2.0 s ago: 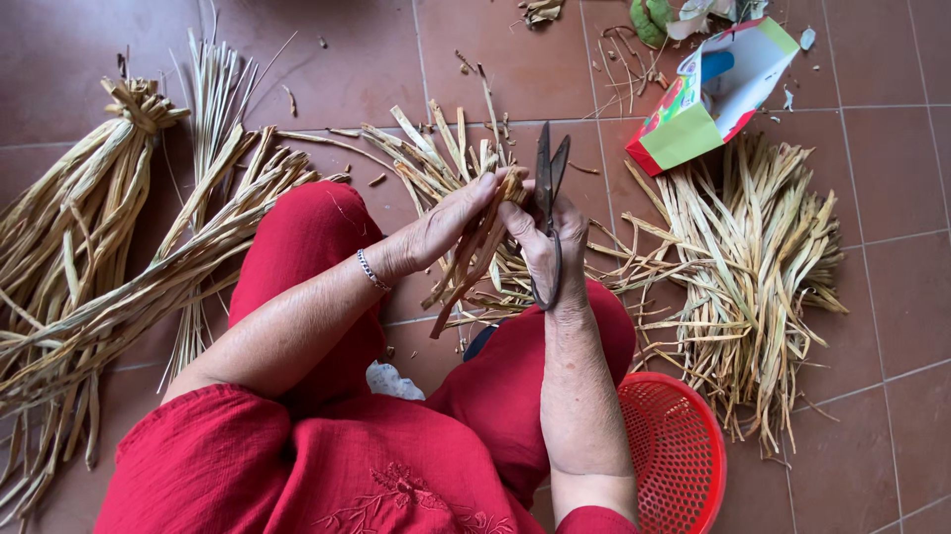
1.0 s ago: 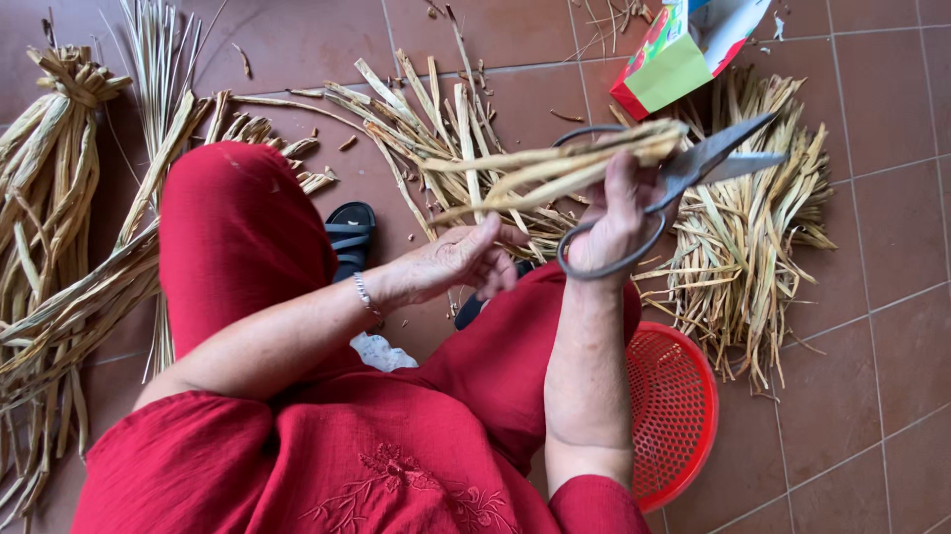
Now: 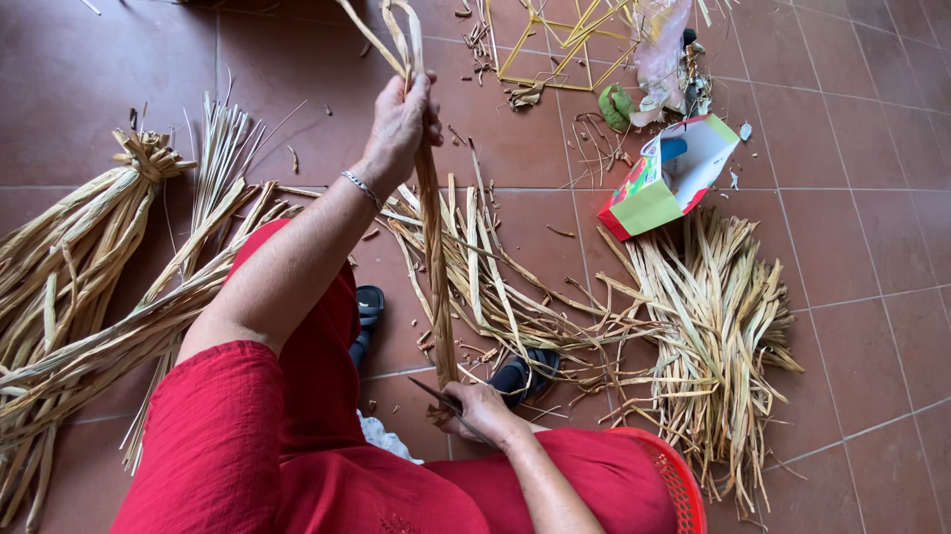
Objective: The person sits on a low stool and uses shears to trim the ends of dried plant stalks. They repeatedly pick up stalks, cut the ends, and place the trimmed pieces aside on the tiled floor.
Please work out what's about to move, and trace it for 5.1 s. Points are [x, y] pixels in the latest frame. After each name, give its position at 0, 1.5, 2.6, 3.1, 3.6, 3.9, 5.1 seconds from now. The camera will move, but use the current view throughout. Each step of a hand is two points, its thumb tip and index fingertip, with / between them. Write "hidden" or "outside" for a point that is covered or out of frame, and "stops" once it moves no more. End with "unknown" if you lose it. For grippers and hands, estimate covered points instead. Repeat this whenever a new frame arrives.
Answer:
dark metal shears: [447, 400] [556, 330] [602, 325] [620, 302] [628, 288] [627, 287] [654, 396]
bunch of dried stalks: [428, 200] [473, 290] [454, 266] [360, 189] [58, 348] [34, 394] hidden
left hand: [427, 79]/[435, 86] [503, 282]/[498, 291] [490, 261]/[491, 262] [183, 104]/[205, 118] outside outside [469, 268]/[469, 254]
right hand: [436, 419]/[447, 401] [543, 318]/[547, 304] [628, 319]/[574, 319] [653, 296]/[599, 295] [657, 268]/[612, 279] [656, 267]/[612, 279] [649, 387]/[632, 382]

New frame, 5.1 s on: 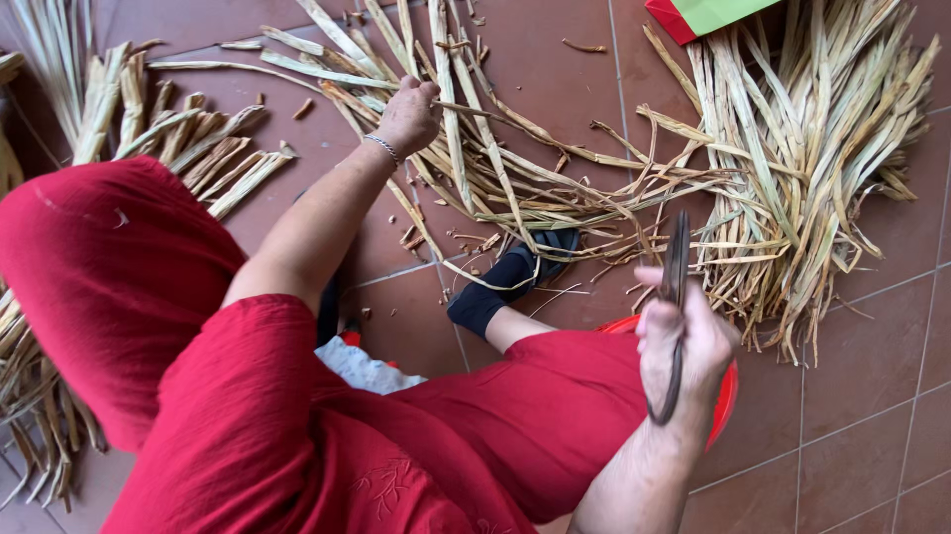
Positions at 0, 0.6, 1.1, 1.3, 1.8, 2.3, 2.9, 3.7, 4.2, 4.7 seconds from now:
dark metal shears: [672, 304] [686, 354] [683, 352] [682, 333] [639, 196] [631, 122] [595, 114] [670, 104] [534, 145] [539, 158]
bunch of dried stalks: hidden [430, 142] [455, 143] [466, 144] [545, 136] [514, 149] [473, 165] [425, 145] [395, 138] [392, 137]
left hand: [448, 101]/[445, 78] [421, 93]/[397, 89] [464, 117]/[443, 115] [480, 109]/[473, 104] [555, 176]/[560, 158] [496, 167]/[511, 156] [478, 159]/[468, 180] [472, 145]/[467, 123] [441, 103]/[439, 118] [439, 113]/[446, 123]
right hand: [661, 305]/[647, 273] [671, 348]/[665, 321] [661, 347]/[662, 318] [657, 318]/[662, 292] [590, 188]/[620, 155] [561, 115]/[570, 88] [518, 116]/[528, 67] [663, 53]/[639, 28] [530, 138]/[509, 74] [533, 151]/[515, 107]

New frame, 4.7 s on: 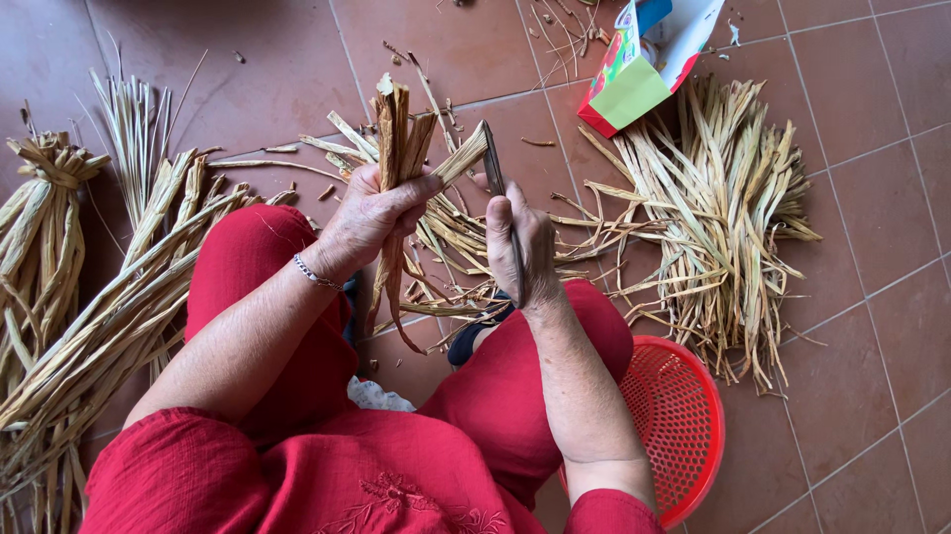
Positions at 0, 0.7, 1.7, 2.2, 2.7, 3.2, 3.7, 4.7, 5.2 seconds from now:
dark metal shears: [504, 205] [494, 203] [490, 206] [522, 188] [493, 201] [497, 202] [545, 186] [496, 201] [521, 190]
bunch of dried stalks: [397, 200] [397, 208] [414, 204] [410, 202] [417, 206] [418, 202] [416, 195] [434, 191] [436, 197]
left hand: [430, 182]/[435, 190] [421, 159]/[429, 167] [441, 180]/[443, 193] [424, 175]/[433, 164] [439, 196]/[436, 187] [435, 191]/[444, 185] [441, 198]/[447, 166] [441, 178]/[444, 171] [448, 185]/[450, 178]
right hand: [498, 194]/[483, 176] [484, 196]/[476, 181] [485, 198]/[477, 180] [529, 167]/[499, 171] [500, 188]/[471, 210] [505, 197]/[486, 225] [558, 180]/[520, 158] [491, 189]/[481, 184] [538, 171]/[495, 184]

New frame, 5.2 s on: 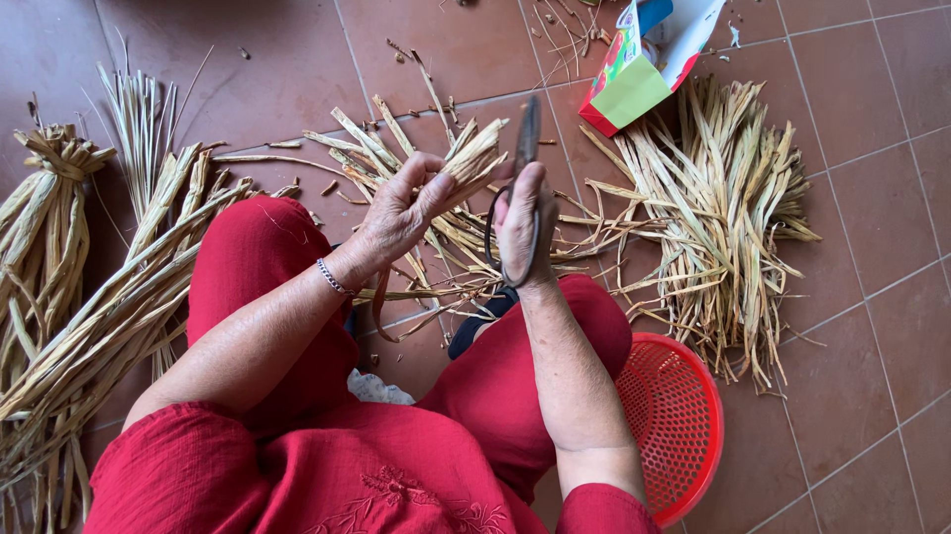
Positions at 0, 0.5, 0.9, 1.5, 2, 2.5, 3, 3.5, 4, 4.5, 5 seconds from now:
dark metal shears: [522, 184] [508, 190] [529, 189] [491, 251] [449, 336] [453, 352] [495, 292] [539, 240] [540, 238] [593, 237] [632, 244]
bunch of dried stalks: [438, 190] [445, 197] [470, 195] [405, 178] [369, 188] [374, 171] [387, 170] [402, 188] [400, 187] [412, 202] [417, 206]
left hand: [450, 178]/[452, 172] [445, 181]/[462, 163] [467, 207]/[468, 164] [395, 101]/[401, 114] [322, 50]/[333, 63] [342, 49]/[349, 42] [414, 116]/[430, 123] [438, 184]/[442, 196] [435, 188]/[436, 199] [439, 211]/[434, 213] [438, 218]/[429, 189]
right hand: [539, 165]/[496, 178] [469, 182]/[469, 171] [501, 166]/[494, 170] [463, 258]/[463, 259] [462, 339]/[454, 330] [454, 359]/[462, 346] [463, 278]/[461, 259] [531, 237]/[528, 201] [538, 237]/[522, 228] [599, 252]/[576, 198] [648, 246]/[608, 224]

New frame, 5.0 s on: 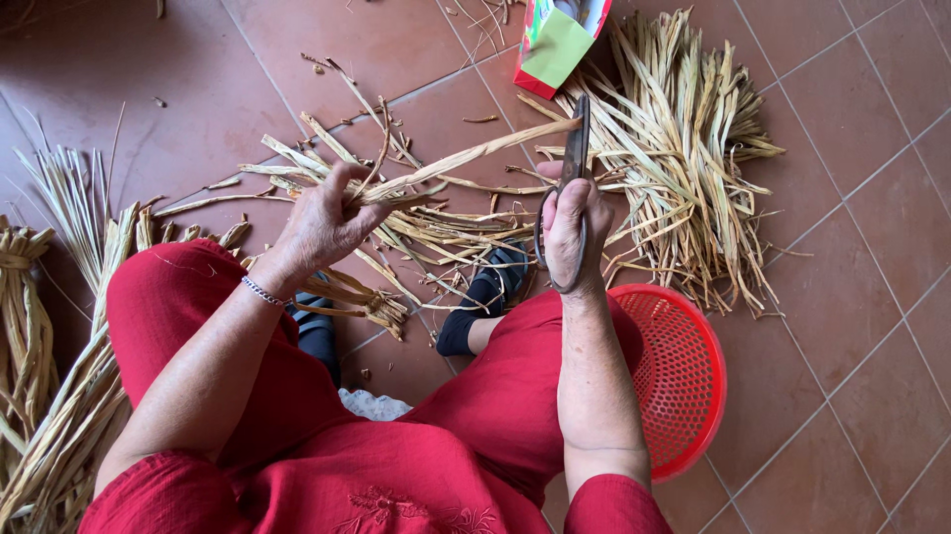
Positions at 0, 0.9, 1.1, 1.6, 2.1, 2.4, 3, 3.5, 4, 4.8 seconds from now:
dark metal shears: [569, 184] [441, 227] [461, 216] [537, 169] [541, 144] [552, 148] [561, 182] [535, 225] [561, 257] [541, 167]
bunch of dried stalks: [357, 200] [364, 245] [356, 246] [296, 228] [56, 314] [38, 477] hidden hidden hidden hidden
bunch of dried stalks: hidden hidden hidden hidden hidden hidden hidden hidden [360, 233] [436, 188]
left hand: [380, 207]/[366, 181] [405, 207]/[396, 195] [407, 203]/[384, 184] [188, 133]/[213, 165] outside outside outside [343, 196]/[339, 206] [371, 204]/[331, 228] [443, 163]/[446, 172]
right hand: [582, 180]/[544, 171] [419, 226]/[442, 217] [442, 208]/[451, 208] [550, 158]/[516, 160] [555, 133]/[529, 146] [562, 124]/[539, 141] [543, 171]/[543, 178] [508, 240]/[526, 208] [536, 271]/[555, 235] [517, 172]/[522, 150]

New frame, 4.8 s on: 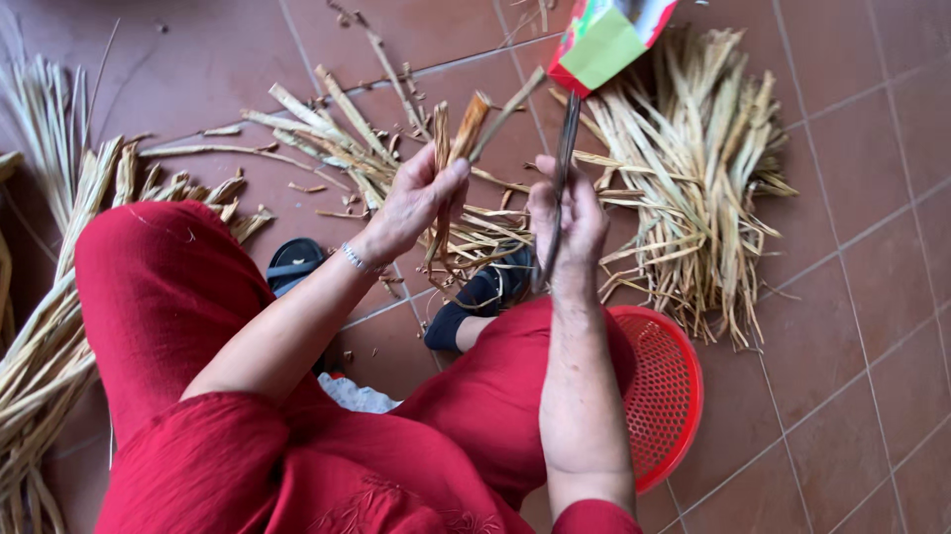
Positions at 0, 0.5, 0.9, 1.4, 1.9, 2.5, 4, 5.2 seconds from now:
dark metal shears: [560, 185] [554, 168] [509, 186] [509, 189] [546, 183] [500, 207] [483, 213] [510, 197]
bunch of dried stalks: [447, 185] [455, 203] [421, 171] [420, 185] [425, 192] [428, 190] [436, 183] [449, 193]
left hand: [459, 162]/[460, 170] [461, 197]/[474, 192] [443, 160]/[447, 146] [445, 169]/[445, 171] [448, 176]/[448, 160] [449, 174]/[446, 162] [440, 162]/[442, 165] [455, 188]/[464, 164]
right hand: [535, 187]/[543, 164] [508, 163]/[537, 149] [514, 174]/[484, 151] [506, 182]/[489, 159] [557, 182]/[512, 175] [488, 199]/[487, 168] [462, 206]/[473, 188] [474, 188]/[474, 181]

